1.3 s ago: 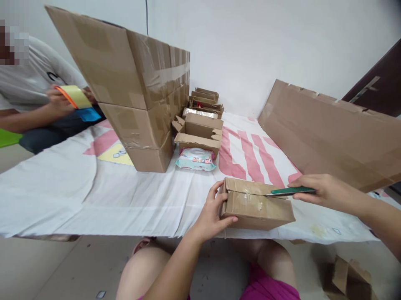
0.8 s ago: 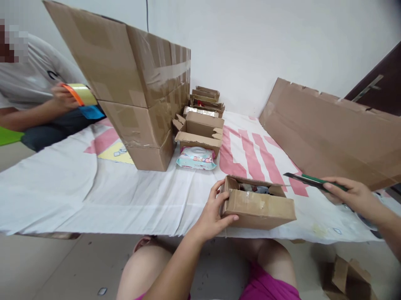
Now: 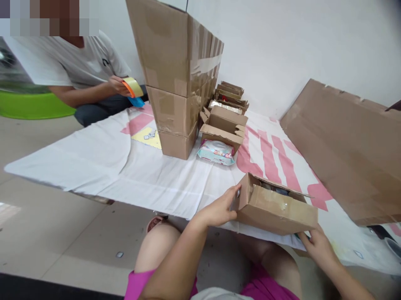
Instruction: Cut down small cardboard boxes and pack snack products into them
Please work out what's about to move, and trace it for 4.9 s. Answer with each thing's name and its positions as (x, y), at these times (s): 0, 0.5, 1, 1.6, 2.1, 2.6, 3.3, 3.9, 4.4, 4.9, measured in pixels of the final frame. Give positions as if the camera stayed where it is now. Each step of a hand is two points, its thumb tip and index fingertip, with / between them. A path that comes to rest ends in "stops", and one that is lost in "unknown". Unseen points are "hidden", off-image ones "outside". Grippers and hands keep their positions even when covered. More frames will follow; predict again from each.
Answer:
small scrap of tape: hidden (231, 196) (274, 237) hidden hidden hidden (272, 252) (160, 154) (147, 146) hidden
left hand: (234, 214)/(241, 185) (235, 196)/(237, 196) (261, 234)/(270, 239) (273, 243)/(280, 244) (268, 236)/(274, 238) (263, 234)/(271, 235) (266, 255)/(273, 250) (164, 153)/(160, 153) (155, 143)/(152, 139) (248, 185)/(246, 180)
right hand: (299, 229)/(296, 224) (294, 235)/(292, 233) (296, 253)/(283, 255) (339, 235)/(333, 239) (350, 242)/(355, 243) unknown

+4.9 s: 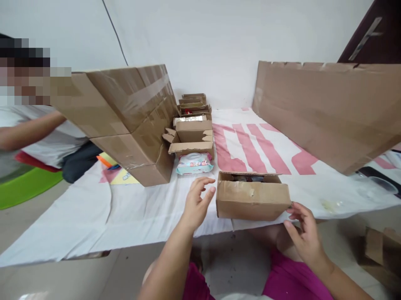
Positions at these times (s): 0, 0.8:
left hand: (213, 187)/(214, 183) (224, 198)/(224, 199)
right hand: (287, 220)/(291, 205) (282, 208)/(284, 196)

